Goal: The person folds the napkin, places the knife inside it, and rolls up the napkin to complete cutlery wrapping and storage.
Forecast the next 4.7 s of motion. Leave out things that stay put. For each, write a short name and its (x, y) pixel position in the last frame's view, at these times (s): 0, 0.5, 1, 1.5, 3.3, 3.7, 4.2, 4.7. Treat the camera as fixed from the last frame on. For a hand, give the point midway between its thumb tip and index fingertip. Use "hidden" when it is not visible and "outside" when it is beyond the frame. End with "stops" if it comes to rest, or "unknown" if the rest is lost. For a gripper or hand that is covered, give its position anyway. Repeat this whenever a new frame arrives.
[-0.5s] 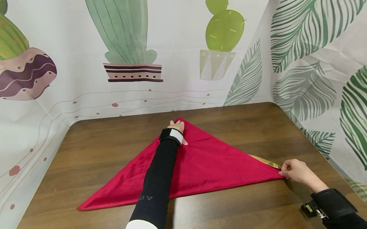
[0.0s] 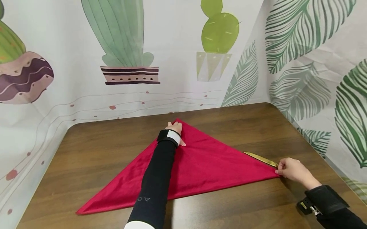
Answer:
red satin napkin: (188, 167) (188, 165) (185, 165) (181, 163) (182, 163) (183, 164) stops
left hand: (180, 136) (179, 134) (162, 143) (84, 204) (77, 213) (77, 214) (72, 219) (71, 218)

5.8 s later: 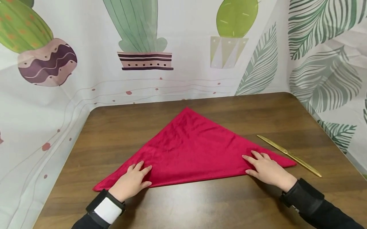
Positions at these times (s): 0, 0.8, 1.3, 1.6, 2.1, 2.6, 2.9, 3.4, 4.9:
gold table knife: (287, 153) (287, 153) (287, 153) (287, 153) (287, 153) (287, 153) (287, 153) (287, 153) (199, 172)
left hand: (148, 175) (178, 177) (176, 182) (143, 185) (108, 190) (95, 185) (92, 188) (93, 189) (143, 191)
right hand: (242, 165) (209, 177) (203, 180) (230, 175) (269, 169) (286, 159) (295, 161) (295, 163) (209, 173)

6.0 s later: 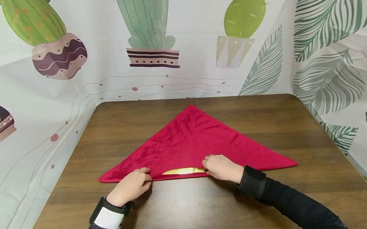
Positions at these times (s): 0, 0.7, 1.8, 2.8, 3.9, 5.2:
red satin napkin: (194, 147) (195, 147) (197, 147) (202, 140) (200, 146) (200, 145)
left hand: (147, 181) (100, 176) (127, 151) (191, 154) (169, 170) (177, 182)
right hand: (204, 172) (211, 156) (217, 144) (186, 156) (214, 166) (220, 171)

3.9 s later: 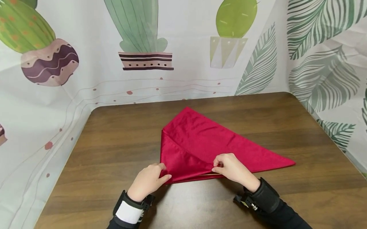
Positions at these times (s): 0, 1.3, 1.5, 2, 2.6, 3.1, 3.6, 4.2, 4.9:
left hand: (165, 174) (174, 187) (177, 189) (178, 189) (161, 133) (162, 135) (160, 134) stops
right hand: (211, 169) (218, 174) (217, 173) (205, 182) (207, 183) (208, 183) (208, 182) (202, 175) (208, 169)

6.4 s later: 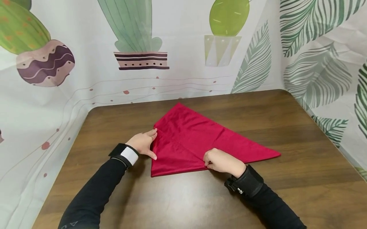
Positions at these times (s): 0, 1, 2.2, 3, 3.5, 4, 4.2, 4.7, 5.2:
left hand: (155, 146) (157, 158) (203, 177) (203, 177) (203, 177) (203, 177) (200, 170) (197, 155) (200, 158)
right hand: (203, 166) (204, 165) (208, 164) (271, 151) (269, 154) unknown

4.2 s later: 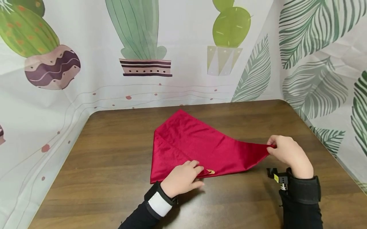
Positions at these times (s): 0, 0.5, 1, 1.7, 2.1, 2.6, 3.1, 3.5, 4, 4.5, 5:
red satin napkin: (189, 148) (186, 147) (184, 147) (183, 148) stops
left hand: (201, 176) (198, 161) (201, 164) (178, 171) (157, 178) (147, 179) (147, 179) (147, 178) (147, 179) (147, 179) (151, 178)
right hand: (265, 147) (224, 143) (202, 164) (203, 167) (208, 168) (206, 173) (203, 176) (202, 172) (203, 172) (203, 173) (204, 175)

